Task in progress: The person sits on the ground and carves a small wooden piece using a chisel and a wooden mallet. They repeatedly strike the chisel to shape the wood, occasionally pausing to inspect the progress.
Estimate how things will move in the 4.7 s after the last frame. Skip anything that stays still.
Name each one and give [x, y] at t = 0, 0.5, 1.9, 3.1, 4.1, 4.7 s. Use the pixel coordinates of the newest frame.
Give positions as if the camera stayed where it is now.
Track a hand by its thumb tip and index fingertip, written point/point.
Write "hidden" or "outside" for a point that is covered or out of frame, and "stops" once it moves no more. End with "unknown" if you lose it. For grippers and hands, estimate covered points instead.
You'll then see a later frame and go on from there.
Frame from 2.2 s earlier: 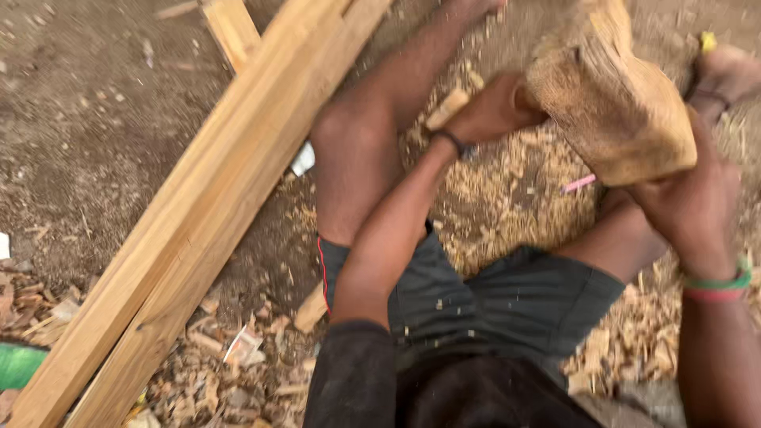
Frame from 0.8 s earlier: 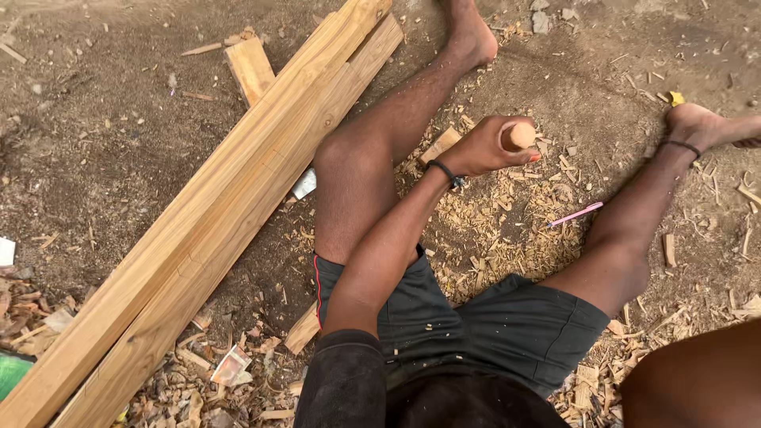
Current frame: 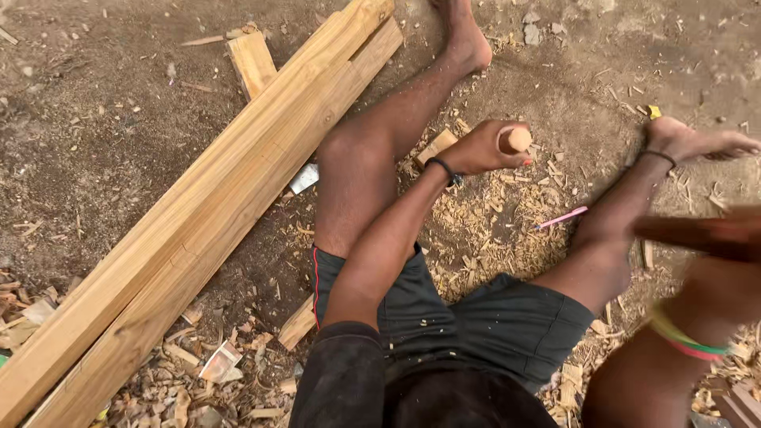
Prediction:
wooden mallet: [708, 234] [551, 143] [526, 213] [520, 201] [509, 202] [508, 205]
wood-handled chisel: [515, 140] hidden [481, 159] [477, 122] [514, 142] [509, 146]
left hand: [528, 167]/[528, 134] [523, 162]/[526, 133] [510, 155]/[501, 156] [511, 122]/[495, 114] [544, 154]/[525, 148] [539, 158]/[521, 151]
right hand: [595, 207]/[646, 176] [583, 223]/[620, 185] [500, 243]/[503, 242] [495, 225]/[502, 223] [490, 227]/[509, 221] [491, 230]/[510, 223]

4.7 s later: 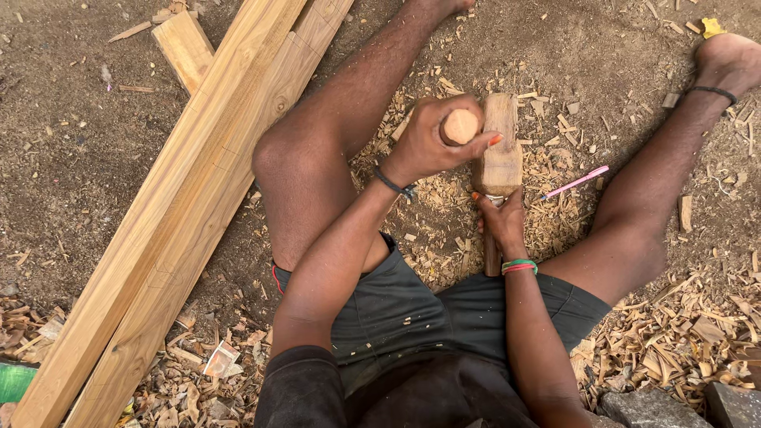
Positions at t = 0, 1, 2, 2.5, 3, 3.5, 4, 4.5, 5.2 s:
wood-handled chisel: [459, 127] [422, 127] [488, 86] [480, 93] [495, 91] [501, 94] [484, 86] [492, 101] [473, 87]
left hand: [496, 140]/[475, 132] [465, 129]/[447, 131] [518, 99]/[500, 97] [514, 107]/[497, 99] [525, 108]/[513, 84] [530, 105]/[517, 91] [520, 98]/[500, 93] [521, 116]/[504, 107] [509, 100]/[497, 89]

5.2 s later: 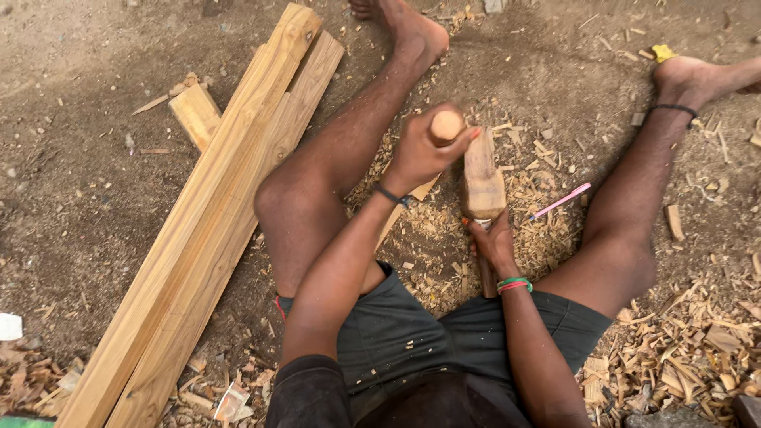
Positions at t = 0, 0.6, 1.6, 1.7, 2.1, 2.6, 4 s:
wooden mallet: [484, 193] [483, 193] [484, 191] [484, 189] [485, 191] [486, 189] [555, 149]
wood-handled chisel: [446, 127] [418, 151] [431, 166] [444, 176] [446, 143] [455, 141] [455, 151]
left hand: [479, 135]/[468, 127] [455, 153]/[440, 157] [464, 165]/[449, 167] [470, 171]/[455, 170] [476, 145]/[460, 143] [486, 149]/[468, 145] [486, 158]/[479, 141]
right hand: [468, 222]/[492, 210] [469, 222]/[492, 209] [468, 221]/[491, 207] [468, 220]/[491, 208] [469, 220]/[492, 209] [468, 218]/[492, 207] [586, 197]/[644, 116]

